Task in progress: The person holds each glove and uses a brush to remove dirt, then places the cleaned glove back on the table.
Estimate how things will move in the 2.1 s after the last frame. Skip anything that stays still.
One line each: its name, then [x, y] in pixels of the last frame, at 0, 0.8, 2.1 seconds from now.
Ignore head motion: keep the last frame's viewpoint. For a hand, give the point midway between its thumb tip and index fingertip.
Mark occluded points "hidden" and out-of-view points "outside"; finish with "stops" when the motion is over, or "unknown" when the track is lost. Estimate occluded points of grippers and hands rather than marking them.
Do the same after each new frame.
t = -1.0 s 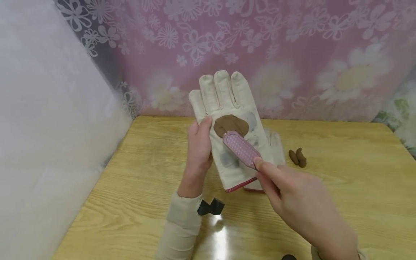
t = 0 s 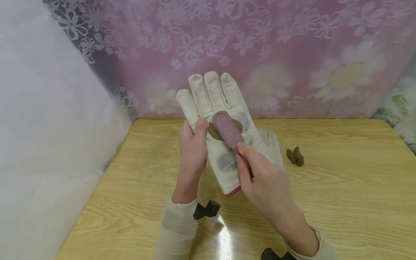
cream work glove with red cuff: [225, 131] [216, 131] [233, 133]
pink scrub brush: [233, 137] [229, 145] [260, 127]
right hand: [241, 153] [240, 161] [273, 142]

